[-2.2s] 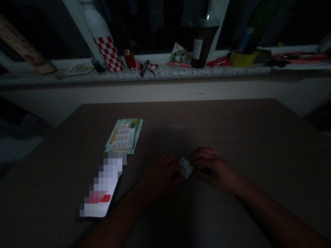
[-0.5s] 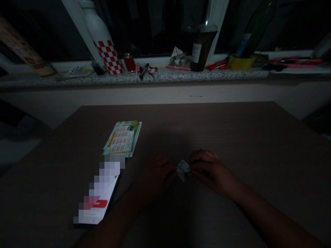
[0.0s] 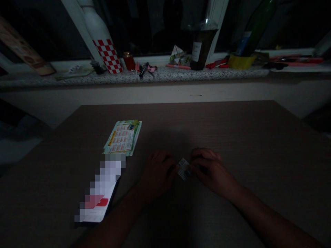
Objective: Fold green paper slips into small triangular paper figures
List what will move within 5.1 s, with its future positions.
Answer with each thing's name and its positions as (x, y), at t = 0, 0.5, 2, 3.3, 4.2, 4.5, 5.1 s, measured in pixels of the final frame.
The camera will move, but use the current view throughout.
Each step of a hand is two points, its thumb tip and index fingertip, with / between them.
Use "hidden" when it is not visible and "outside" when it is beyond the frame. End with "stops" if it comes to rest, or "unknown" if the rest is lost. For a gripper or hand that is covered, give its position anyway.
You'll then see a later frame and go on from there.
small folded green paper slip: (184, 168) (184, 169) (184, 169) (184, 169) (184, 167) (184, 169) (190, 167)
left hand: (177, 168)/(177, 168) (177, 165)/(177, 166) (179, 166)/(177, 165) (186, 168)/(186, 175) (184, 167)/(184, 175) (184, 166)/(184, 174) (187, 171)/(187, 170)
right hand: (192, 167)/(191, 168) (189, 164)/(191, 168) (189, 166)/(193, 169) (188, 173)/(186, 162) (190, 173)/(189, 176) stops

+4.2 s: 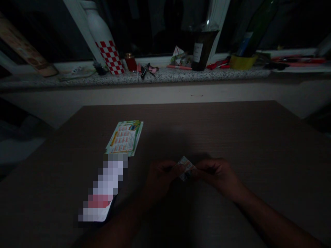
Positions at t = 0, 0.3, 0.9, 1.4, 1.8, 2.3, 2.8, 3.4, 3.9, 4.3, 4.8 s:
small folded green paper slip: (186, 167) (187, 169) (192, 167) (195, 169) (195, 169) (194, 170) (193, 170) (191, 175) (189, 173) (192, 174) (186, 164)
left hand: (186, 167)/(186, 174) (186, 166)/(186, 174) (189, 171)/(189, 170) (190, 174)/(190, 173) (191, 173)/(189, 175) (192, 175)/(191, 179) (191, 173)/(190, 178) (187, 171)/(186, 172) (187, 175)/(189, 172) (183, 179)/(187, 170) (178, 170)/(180, 165)
right hand: (192, 173)/(191, 176) (194, 171)/(194, 176) (195, 168)/(193, 174) (193, 170)/(191, 175) (193, 170)/(192, 176) (192, 172)/(192, 178) (191, 172)/(190, 177) (197, 168)/(189, 158) (195, 171)/(192, 168) (195, 167)/(190, 158) (198, 171)/(195, 165)

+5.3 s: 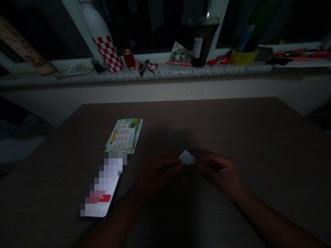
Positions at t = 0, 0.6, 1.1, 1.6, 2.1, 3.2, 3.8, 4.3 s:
small folded green paper slip: (187, 158) (188, 159) (187, 159) (187, 161) (188, 162) (191, 163) (187, 161) (187, 167)
left hand: (179, 168)/(183, 162) (180, 165)/(182, 164) (183, 163)/(181, 166) (185, 164)/(186, 161) (187, 163)/(187, 164) (188, 165)/(188, 166) (184, 162)/(184, 164) (182, 164)/(176, 155)
right hand: (197, 166)/(196, 163) (196, 163)/(198, 167) (193, 163)/(198, 167) (192, 164)/(198, 168) (192, 162)/(198, 168) (189, 170)/(190, 177) (193, 163)/(193, 174) (192, 173)/(186, 164)

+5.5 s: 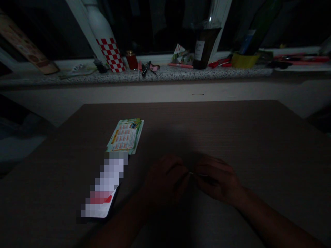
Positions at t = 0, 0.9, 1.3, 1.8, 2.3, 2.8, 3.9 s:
small folded green paper slip: (191, 173) (192, 172) (192, 170) (192, 168) (192, 166) (191, 168) (190, 175)
left hand: (187, 176)/(189, 175) (188, 174)/(188, 174) (186, 172)/(188, 172) (184, 169)/(185, 171) (181, 168)/(183, 168) (184, 172)/(186, 165) (183, 177)/(186, 178)
right hand: (196, 178)/(194, 177) (196, 175)/(194, 175) (198, 174)/(195, 173) (198, 172)/(196, 171) (200, 171)/(197, 169) (198, 173)/(196, 171) (193, 179)/(191, 176)

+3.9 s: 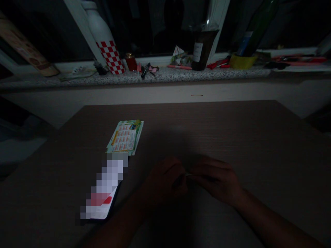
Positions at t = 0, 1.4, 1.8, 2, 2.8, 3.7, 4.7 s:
small folded green paper slip: (189, 175) (189, 174) (190, 171) (189, 169) (188, 167) (185, 165) (189, 167)
left hand: (182, 178)/(185, 178) (187, 178)/(188, 177) (187, 175)/(189, 173) (184, 172)/(185, 170) (183, 171)/(185, 161) (186, 171)/(187, 161) (187, 174)/(191, 162)
right hand: (192, 180)/(190, 176) (194, 178)/(189, 177) (195, 174)/(191, 172) (198, 172)/(193, 170) (197, 172)/(193, 169) (191, 174)/(188, 166) (195, 171)/(190, 159)

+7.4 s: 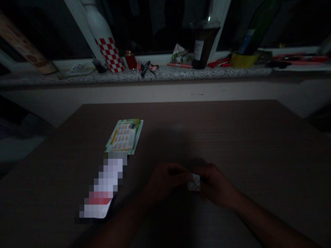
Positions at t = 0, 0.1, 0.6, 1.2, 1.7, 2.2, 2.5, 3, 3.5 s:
small folded green paper slip: (194, 183) (194, 183) (194, 184) (194, 175) (198, 174) (195, 176) (190, 173) stops
left hand: (193, 177)/(191, 177) (193, 178)/(191, 177) (194, 179)/(191, 179) (190, 175)/(187, 175) (189, 183)/(197, 176) (191, 190)/(197, 184) (188, 183)/(193, 179) (189, 181)/(193, 174) (189, 178)/(190, 177)
right hand: (192, 183)/(194, 192) (191, 184)/(194, 193) (194, 186)/(194, 194) (189, 178)/(193, 183) (193, 170)/(195, 171) (193, 176)/(192, 167) (196, 174)/(193, 175) (197, 179)/(194, 175) (195, 176)/(195, 175)

